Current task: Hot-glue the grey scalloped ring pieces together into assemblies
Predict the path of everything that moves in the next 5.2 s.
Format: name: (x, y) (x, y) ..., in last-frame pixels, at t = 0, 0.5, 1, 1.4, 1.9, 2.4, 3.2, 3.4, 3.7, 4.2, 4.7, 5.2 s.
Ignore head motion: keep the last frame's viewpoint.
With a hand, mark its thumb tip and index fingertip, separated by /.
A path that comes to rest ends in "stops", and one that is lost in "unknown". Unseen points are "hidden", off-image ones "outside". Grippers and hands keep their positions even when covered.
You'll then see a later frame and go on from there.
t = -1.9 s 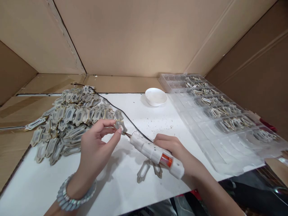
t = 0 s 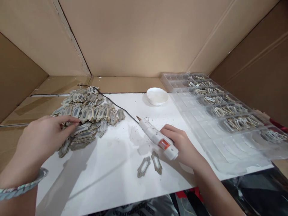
white hot glue gun: (158, 138) (159, 137) (162, 134) (165, 132) (164, 150) (159, 155) (158, 155) (158, 155) (158, 155) (159, 153) (162, 141) (163, 150)
grey scalloped ring piece: (144, 167) (145, 164) (141, 150) (135, 135) (121, 122) (122, 125) (122, 125) (122, 125) (122, 125) (121, 127) (117, 120) (120, 123)
left hand: (78, 120)/(78, 125) (145, 171)/(140, 160) (133, 160)/(137, 159) (139, 141)/(139, 139) (123, 124)/(124, 125) (124, 126)/(127, 124) (124, 127)/(127, 122) (124, 127)/(127, 122) (124, 126)/(128, 122) (124, 129)/(127, 122) (118, 122)/(116, 123) (122, 124)/(118, 123)
right hand: (161, 144)/(164, 148) (162, 142)/(165, 146) (165, 139)/(168, 144) (164, 137)/(169, 142) (159, 148)/(159, 150) (155, 147)/(152, 152) (157, 147)/(155, 153) (157, 147)/(155, 153) (157, 147)/(154, 153) (157, 150)/(160, 155) (163, 144)/(165, 150) (161, 152)/(167, 156)

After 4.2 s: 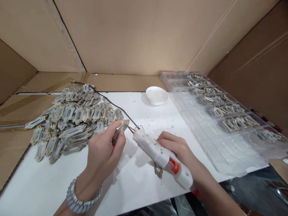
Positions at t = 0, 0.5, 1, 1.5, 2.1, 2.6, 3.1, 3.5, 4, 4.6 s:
white hot glue gun: (160, 157) (163, 144) (165, 154) (158, 160) (158, 160) (158, 159) (158, 159) (157, 158) (158, 145) (174, 130)
grey scalloped ring piece: (120, 130) (115, 123) (118, 127) (121, 127) (121, 128) (121, 128) (121, 128) (119, 127) (104, 129) (108, 136)
left hand: (122, 132)/(126, 124) (116, 124)/(114, 125) (120, 126)/(116, 125) (122, 128)/(119, 126) (123, 130)/(121, 127) (123, 130)/(120, 127) (123, 129)/(119, 127) (122, 128)/(118, 126) (102, 130)/(104, 128) (146, 165)/(163, 163)
right hand: (158, 154)/(161, 159) (164, 147)/(167, 154) (162, 155)/(169, 160) (158, 162)/(162, 166) (159, 161)/(165, 166) (159, 160)/(167, 166) (160, 160)/(168, 165) (159, 158)/(167, 163) (161, 150)/(167, 155) (166, 133)/(177, 143)

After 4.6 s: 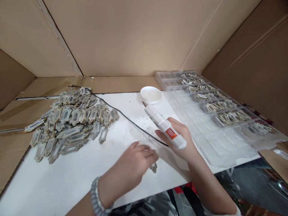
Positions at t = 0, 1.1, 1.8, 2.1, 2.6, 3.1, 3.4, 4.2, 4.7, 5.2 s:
white hot glue gun: (165, 126) (153, 150) (152, 148) (152, 149) (152, 147) (155, 143) (150, 150) stops
grey scalloped ring piece: (153, 166) (120, 125) (121, 127) (121, 127) (120, 127) (114, 121) stops
left hand: (141, 161)/(157, 159) (125, 126)/(117, 121) (126, 127)/(121, 124) (126, 127)/(121, 125) (125, 127)/(121, 125) (118, 124)/(112, 122) stops
right hand: (157, 130)/(168, 138) (153, 149)/(156, 154) (152, 148)/(157, 153) (152, 149)/(159, 154) (152, 148)/(159, 153) (155, 147)/(162, 150) (151, 152)/(161, 155) stops

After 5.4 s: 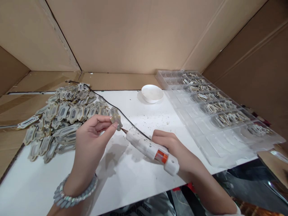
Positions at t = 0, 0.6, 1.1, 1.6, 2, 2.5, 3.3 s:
white hot glue gun: (151, 150) (152, 144) (156, 134) (154, 136) (167, 150) (175, 145) (176, 156)
grey scalloped ring piece: (116, 119) (113, 118) (90, 129) (94, 130) hidden hidden hidden
left hand: (118, 124)/(113, 122) (115, 121)/(108, 119) (91, 128)/(87, 131) (98, 126)/(97, 127) (104, 133)/(103, 131) (115, 137)/(119, 135) (133, 136)/(141, 132)
right hand: (154, 154)/(164, 155) (155, 149)/(162, 152) (158, 143)/(165, 144) (160, 137)/(159, 139) (173, 136)/(169, 139) (185, 135)/(175, 135) (184, 145)/(175, 148)

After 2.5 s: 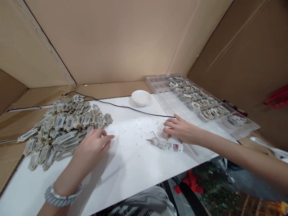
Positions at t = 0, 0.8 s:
white hot glue gun: (166, 143) (167, 152)
left hand: (110, 140)/(113, 139) (126, 139)/(134, 134)
right hand: (174, 132)/(166, 133) (173, 141)/(166, 145)

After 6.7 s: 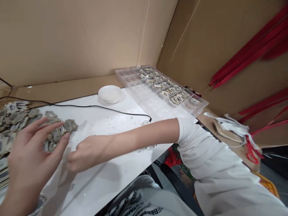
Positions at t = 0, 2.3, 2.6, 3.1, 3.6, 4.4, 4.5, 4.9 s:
grey scalloped ring piece: hidden (125, 118) (87, 145) (91, 146) stops
grey scalloped ring piece: hidden (130, 118) (124, 125) (114, 138) (104, 151) (107, 152) stops
left hand: (67, 132)/(59, 121) (69, 151)/(71, 142) (74, 154)/(80, 151) (79, 155)/(86, 154) (80, 154)/(87, 152) (108, 157)/(110, 141) (107, 157)/(109, 140) (83, 163)/(73, 158)
right hand: (77, 156)/(81, 167) (128, 121)/(129, 119) (101, 138)/(97, 141) (104, 143)/(103, 139) (111, 150)/(107, 145) (111, 99)/(112, 95) stops

